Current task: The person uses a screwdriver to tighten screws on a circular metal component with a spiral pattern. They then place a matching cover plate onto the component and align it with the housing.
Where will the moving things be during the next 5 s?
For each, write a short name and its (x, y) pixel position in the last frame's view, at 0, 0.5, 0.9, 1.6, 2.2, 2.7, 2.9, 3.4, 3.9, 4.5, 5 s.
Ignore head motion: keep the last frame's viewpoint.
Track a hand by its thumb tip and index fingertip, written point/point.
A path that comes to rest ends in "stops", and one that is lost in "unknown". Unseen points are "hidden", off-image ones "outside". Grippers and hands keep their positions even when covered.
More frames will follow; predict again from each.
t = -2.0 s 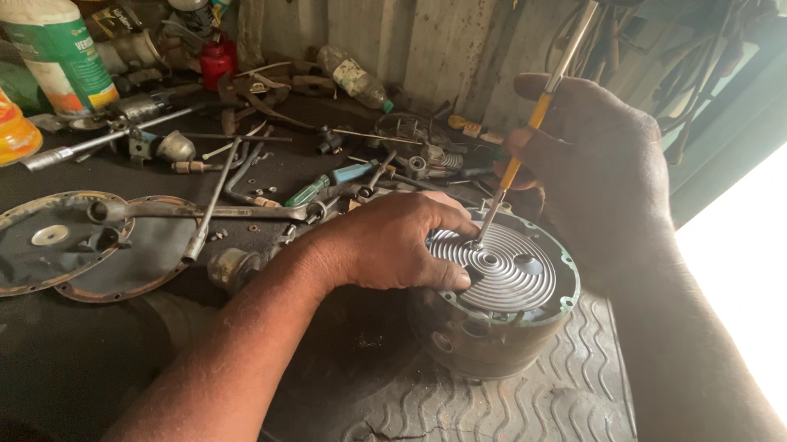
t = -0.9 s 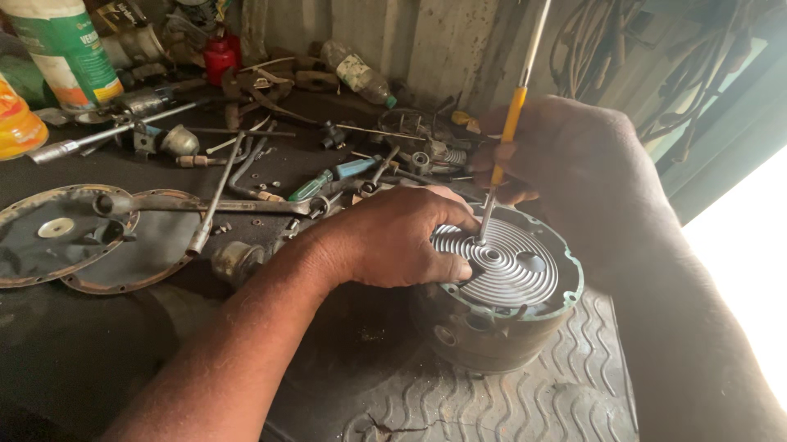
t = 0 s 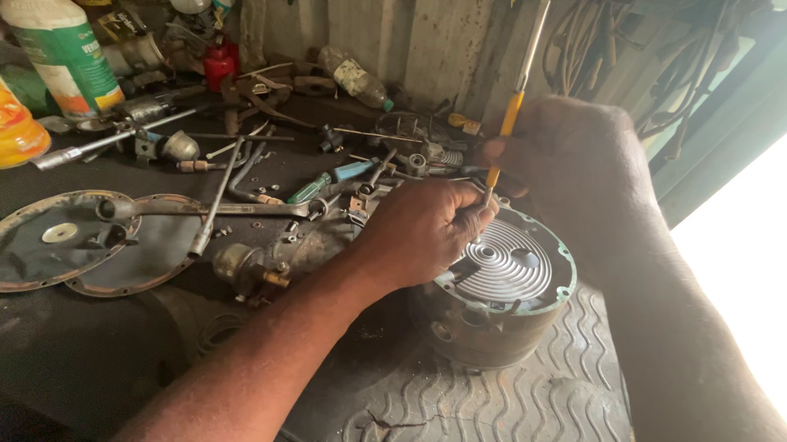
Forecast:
round metal housing with spiral plate: (492, 282) (492, 282) (492, 282) (492, 282) (492, 282) (492, 282) (492, 282) (479, 276) (486, 283) (484, 267) (481, 250)
yellow screwdriver shaft: (510, 120) (513, 120) (518, 123) (516, 125) (501, 126) (497, 125) (492, 125) (584, 233) (528, 223) (548, 196) (535, 192)
left hand: (494, 215)/(486, 212) (500, 215)/(488, 214) (498, 216)/(486, 218) (498, 218)/(487, 213) (502, 216)/(484, 212) (497, 209)/(480, 212) (494, 210)/(484, 211) (459, 164)/(460, 198) (440, 177)/(460, 209) (455, 187)/(473, 168) (447, 189)/(460, 170)
right hand: (476, 152)/(476, 144) (492, 146)/(523, 140) (484, 137)/(532, 132) (500, 140)/(521, 141) (485, 129)/(501, 143) (491, 139)/(485, 126) (486, 132)/(490, 121) (573, 208)/(561, 217) (563, 230)/(528, 240) (601, 228)/(534, 221) (559, 225)/(517, 230)

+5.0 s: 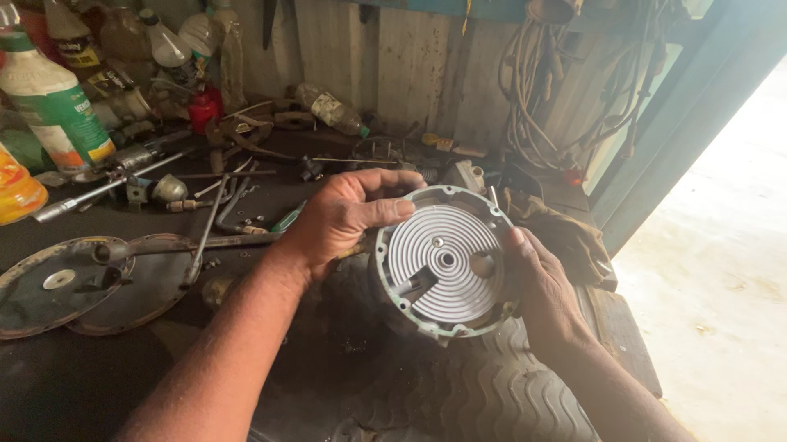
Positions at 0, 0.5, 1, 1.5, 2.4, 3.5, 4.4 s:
round metal housing with spiral plate: (446, 262) (467, 311) (457, 291) (438, 259) (452, 273) (456, 296) (457, 295)
yellow screwdriver shaft: (496, 201) (560, 203) (535, 202) (512, 288) (527, 308) (542, 230) hidden
left hand: (407, 208)/(421, 189) (440, 263)/(463, 211) (414, 225)/(440, 214) (392, 199)/(415, 209) (402, 216)/(424, 236) (412, 214)/(418, 227) (395, 200)/(427, 250)
right hand: (519, 231)/(485, 238) (562, 223)/(535, 245) (541, 225)/(509, 219) (521, 240)/(493, 259) (538, 257)/(517, 271) (543, 251)/(535, 257) (530, 262)/(525, 248)

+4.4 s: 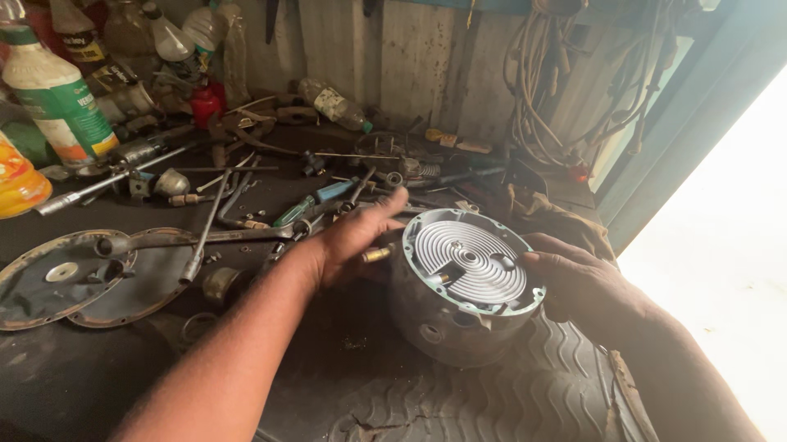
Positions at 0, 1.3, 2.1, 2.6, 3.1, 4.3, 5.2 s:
round metal housing with spiral plate: (465, 285) (477, 287) (461, 278) (461, 278) (461, 278) (468, 267) (438, 262)
yellow screwdriver shaft: hidden hidden (573, 189) (499, 129) (467, 137) (440, 152) (466, 155)
dirty brown rag: (563, 225) (563, 225) (563, 225) (563, 225) (563, 225) (563, 225) (528, 183)
left hand: (404, 191)/(435, 242) (415, 240)/(433, 244) (426, 234)/(425, 207) (431, 214)/(452, 202) (454, 228)/(457, 214) (451, 205)/(441, 215) (452, 231)/(440, 238)
right hand: (537, 252)/(531, 240) (548, 262)/(525, 249) (580, 226)/(570, 210) (511, 110)/(499, 84) (468, 119)/(459, 104) (526, 210)/(496, 207) (533, 235)/(529, 214)

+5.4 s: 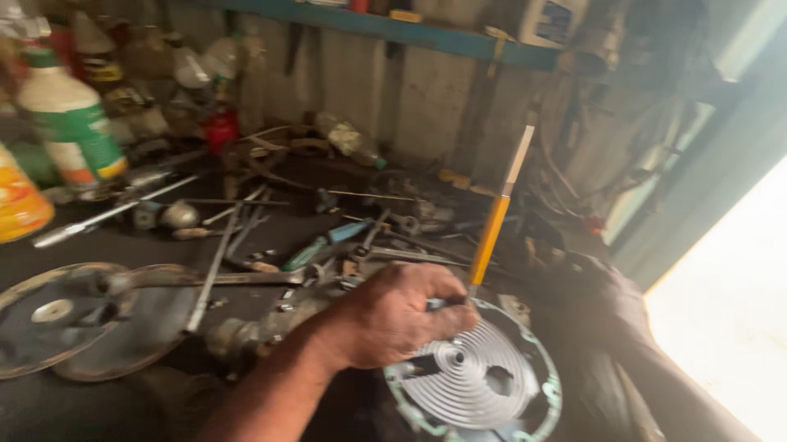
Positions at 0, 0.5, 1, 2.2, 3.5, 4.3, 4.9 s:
blue screwdriver handle: (348, 231) (348, 231) (334, 236) (591, 84) (533, 129) (526, 168) (499, 175)
dirty brown rag: (547, 264) (555, 159) (400, 201) (422, 222) stops
left hand: (478, 322)/(463, 311) (482, 324)/(472, 319) (471, 329)/(472, 313) (465, 310)/(448, 293) (471, 321)/(457, 312) (479, 316)/(467, 310) (480, 308)/(469, 312)
right hand: (563, 286)/(568, 247) (592, 119)/(588, 113) (354, 249)/(334, 226) (594, 64)/(621, 1) (556, 103)/(541, 44) (553, 48)/(546, 70) (530, 82)/(514, 112)

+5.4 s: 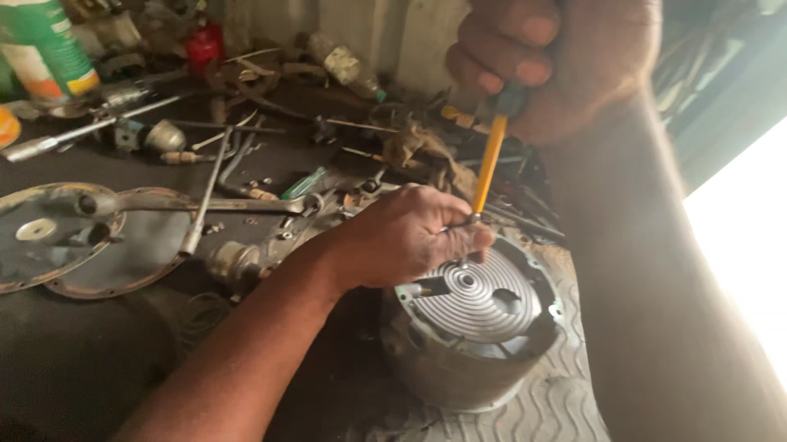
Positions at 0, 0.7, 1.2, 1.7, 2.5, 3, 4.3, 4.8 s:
round metal housing with spiral plate: (471, 313) (471, 313) (471, 313) (471, 313) (460, 317) (457, 311) (457, 323) (462, 298)
yellow screwdriver shaft: (492, 153) (487, 168) (501, 177) (555, 354) hidden hidden (534, 341) hidden
blue screwdriver handle: (512, 92) (515, 109) (556, 71) (512, 217) (460, 210) stops
dirty brown rag: (422, 153) (422, 153) (422, 153) (422, 153) (422, 153) (422, 153) (639, 219) (504, 307)
left hand: (497, 238)/(483, 249) (487, 248)/(471, 257) (479, 259)/(478, 236) (428, 235)/(425, 228) (414, 216)/(411, 221) (393, 187)/(389, 187) (405, 177)/(402, 179) (398, 216)/(424, 220)
right hand: outside outside/(542, 29) (570, 22)/(569, 8) (509, 261)/(511, 223) (519, 230)/(497, 235) (527, 232)/(509, 228) (685, 205)/(638, 193) (534, 366)/(493, 336)

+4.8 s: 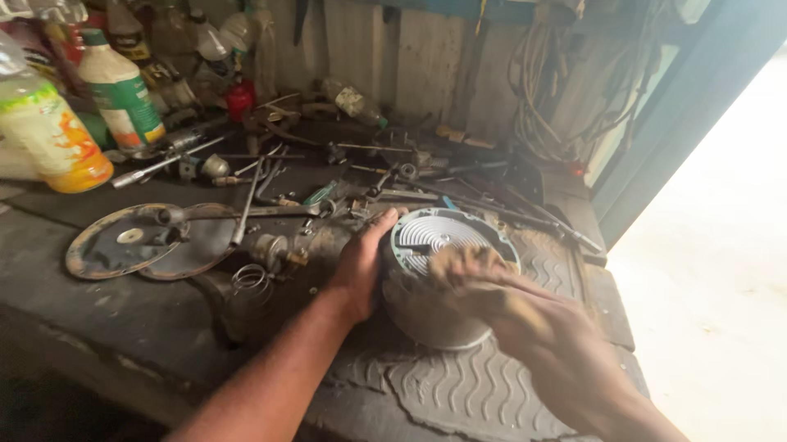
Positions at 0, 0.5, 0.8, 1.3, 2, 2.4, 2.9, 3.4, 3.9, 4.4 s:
round metal housing with spiral plate: (445, 273) (459, 284) (453, 284) (461, 283) (457, 283) (464, 287) (459, 283) (467, 293) (456, 285) (455, 280)
dirty brown rag: (473, 273) (441, 212) (460, 248) (512, 206) (483, 180) (489, 208) (625, 199) (443, 217) (530, 230) (543, 307)
left hand: (391, 214)/(414, 217) (403, 209)/(430, 217) (393, 206)/(425, 213) (402, 214)/(433, 224) (379, 199)/(433, 215) (385, 202)/(430, 217) (397, 201)/(437, 223) (395, 200)/(425, 211) (409, 208)/(439, 223) (405, 208)/(435, 224)
right hand: (491, 307)/(462, 291) (453, 250)/(466, 218) (469, 299)/(450, 263) (571, 217)/(539, 187) (485, 189)/(458, 172) (479, 214)/(482, 210) (615, 196)/(604, 168) (439, 228)/(421, 210) (543, 243)/(519, 233) (539, 261)/(527, 282)

